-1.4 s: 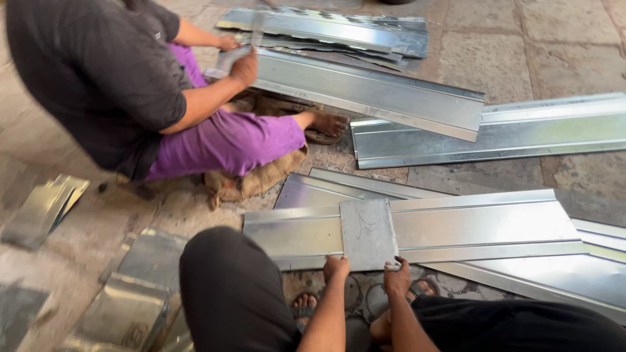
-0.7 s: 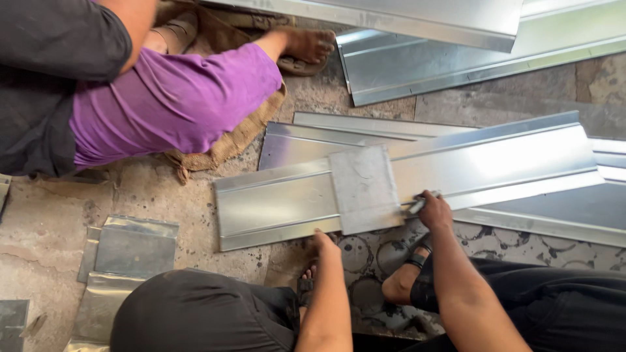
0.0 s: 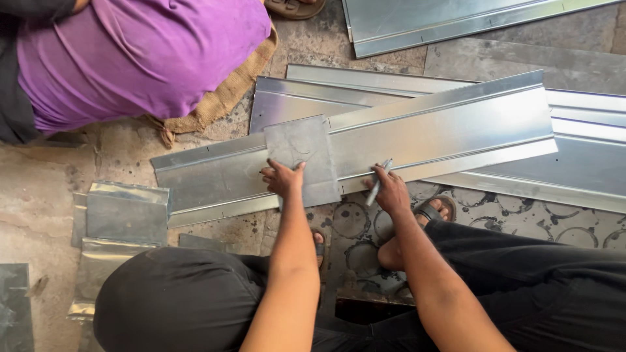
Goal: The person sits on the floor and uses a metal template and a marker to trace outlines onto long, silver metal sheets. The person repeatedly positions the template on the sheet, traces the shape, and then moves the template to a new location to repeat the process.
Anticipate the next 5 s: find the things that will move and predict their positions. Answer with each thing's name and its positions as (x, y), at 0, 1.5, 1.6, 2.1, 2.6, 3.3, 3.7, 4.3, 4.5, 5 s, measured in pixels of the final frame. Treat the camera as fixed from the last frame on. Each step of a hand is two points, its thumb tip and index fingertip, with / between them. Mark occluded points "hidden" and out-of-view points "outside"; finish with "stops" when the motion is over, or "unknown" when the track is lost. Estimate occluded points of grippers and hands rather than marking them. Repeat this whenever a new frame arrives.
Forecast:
rectangular metal template: (302, 162) (364, 153) stops
gray marker: (379, 183) (394, 186) stops
left hand: (304, 164)/(266, 160) (338, 188)/(330, 143) stops
right hand: (366, 182)/(375, 168) (382, 204)/(385, 167) (381, 205)/(385, 167) (382, 204)/(385, 167) (392, 204)/(387, 168) stops

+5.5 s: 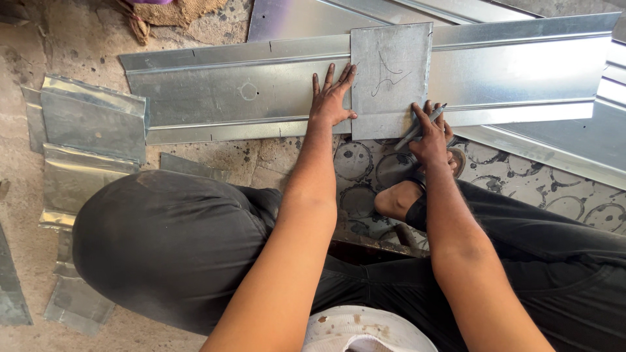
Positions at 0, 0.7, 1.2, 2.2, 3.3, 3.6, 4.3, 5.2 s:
long silver metal sheet: (369, 82) (369, 82) (369, 82) (369, 82) (369, 82) (369, 82) (369, 82) (375, 66)
rectangular metal template: (390, 82) (387, 84) (392, 86) (433, 48) (433, 54) (429, 71) (417, 73) (394, 64)
gray marker: (420, 128) (419, 128) (419, 128) (452, 52) (456, 97) (451, 136) (447, 127) (452, 106)
left hand: (355, 120)/(355, 66) (354, 119)/(354, 65) (347, 102)/(374, 61) (360, 98)/(393, 70) (362, 95)/(393, 73) (363, 95)/(393, 73) (360, 86)/(394, 64) (317, 107)/(312, 120)
right hand: (414, 145)/(415, 105) (413, 145)/(415, 105) (412, 147)/(415, 106) (443, 39)/(441, 36) (448, 84)/(443, 86) (442, 123)/(437, 126) (437, 113)/(432, 116) (441, 100)/(457, 98)

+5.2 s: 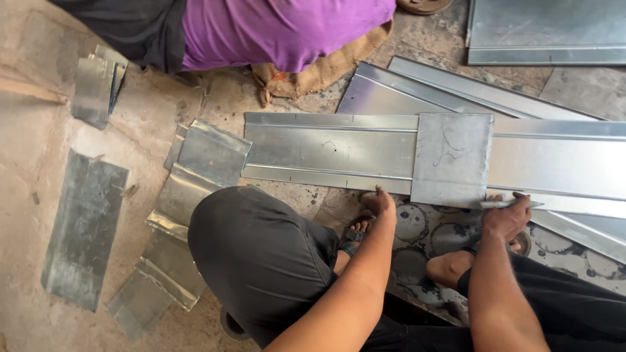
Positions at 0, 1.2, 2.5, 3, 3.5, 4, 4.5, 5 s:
long silver metal sheet: (435, 158) (404, 161) (343, 164) stops
rectangular metal template: (452, 159) (452, 159) (426, 163) (429, 157) stops
gray marker: (511, 204) (460, 198) (458, 210) stops
left hand: (378, 184)/(371, 194) (343, 184)/(336, 193) (402, 189)/(403, 154) (402, 191)/(406, 151) stops
right hand: (499, 197)/(516, 198) (468, 201)/(471, 198) (447, 223)/(457, 187) (451, 222)/(458, 185) stops

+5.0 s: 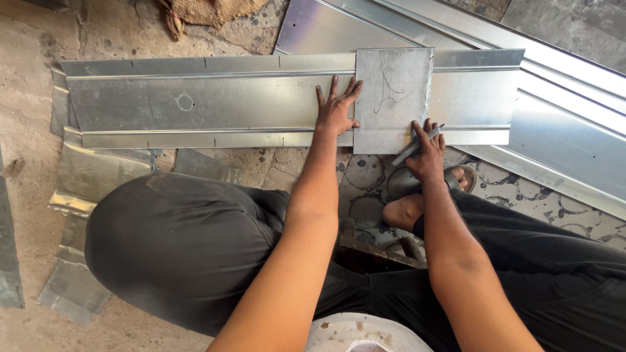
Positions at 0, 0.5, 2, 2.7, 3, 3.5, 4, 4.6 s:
rectangular metal template: (392, 101) (392, 101) (377, 98) (377, 103) (377, 102) (378, 101) (380, 101) (382, 94)
gray marker: (418, 146) (417, 146) (417, 131) (447, 76) (449, 71) (450, 66) (465, 103) (449, 143)
left hand: (358, 129)/(362, 81) (358, 128)/(362, 81) (376, 109)/(398, 96) (374, 109)/(398, 98) (372, 111)/(400, 98) (371, 111)/(401, 97) (375, 108)/(403, 97) (374, 101)/(405, 91)
right hand: (408, 158)/(416, 120) (406, 160)/(415, 121) (416, 132)/(422, 115) (440, 63)/(437, 64) (441, 60)/(438, 62) (441, 54)/(440, 58) (453, 90)/(451, 94) (438, 132)/(436, 136)

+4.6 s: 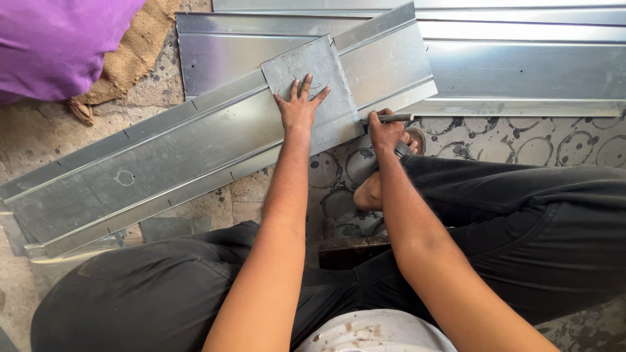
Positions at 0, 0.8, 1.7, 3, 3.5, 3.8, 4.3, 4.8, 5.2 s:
long silver metal sheet: (233, 135) (233, 135) (235, 134) (180, 151) (172, 153) stops
rectangular metal template: (313, 96) (309, 93) (298, 104) (306, 90) stops
gray marker: (389, 118) (408, 112) (411, 73) (343, 132) (349, 127) stops
left hand: (303, 108)/(328, 87) (292, 110)/(314, 76) (259, 125)/(232, 119) (296, 135)/(279, 90) (296, 140)/(283, 92) stops
right hand: (374, 112)/(375, 117) (397, 96)/(398, 95) (400, 67)/(417, 71) (345, 135)/(339, 115) (346, 133)/(346, 119) (346, 132)/(348, 118) (345, 131)/(349, 117) (341, 140)/(350, 120) (339, 142)/(348, 122)

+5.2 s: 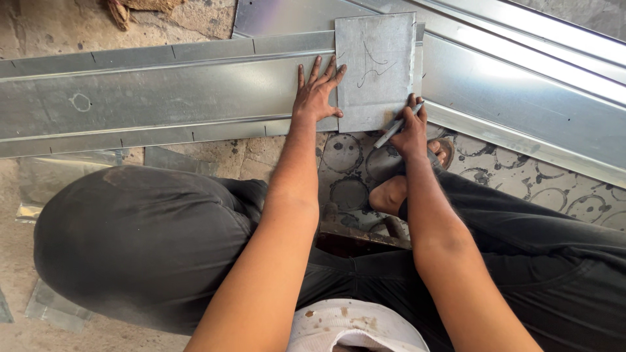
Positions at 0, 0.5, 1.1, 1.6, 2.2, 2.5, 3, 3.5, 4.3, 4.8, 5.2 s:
gray marker: (398, 125) (399, 124) (398, 125) (398, 125) (397, 125) (398, 126) (403, 119) (452, 51) (447, 38) (441, 28) (443, 30)
left hand: (341, 121)/(346, 66) (340, 120)/(347, 65) (341, 119)/(346, 66) (340, 120)/(345, 67) (340, 119)/(345, 65) (340, 117)/(346, 60) (353, 92)/(383, 65) (356, 88)/(380, 64) (352, 84)/(381, 62) (350, 84)/(381, 62) (346, 84)/(379, 61)
right hand: (382, 134)/(399, 118) (382, 134)/(399, 116) (382, 134)/(398, 117) (382, 134)/(398, 117) (382, 133)/(398, 118) (384, 132)/(400, 118) (394, 124)/(410, 99) (441, 36)/(435, 35) (431, 26)/(430, 32) (426, 22)/(428, 28) (428, 19)/(427, 24)

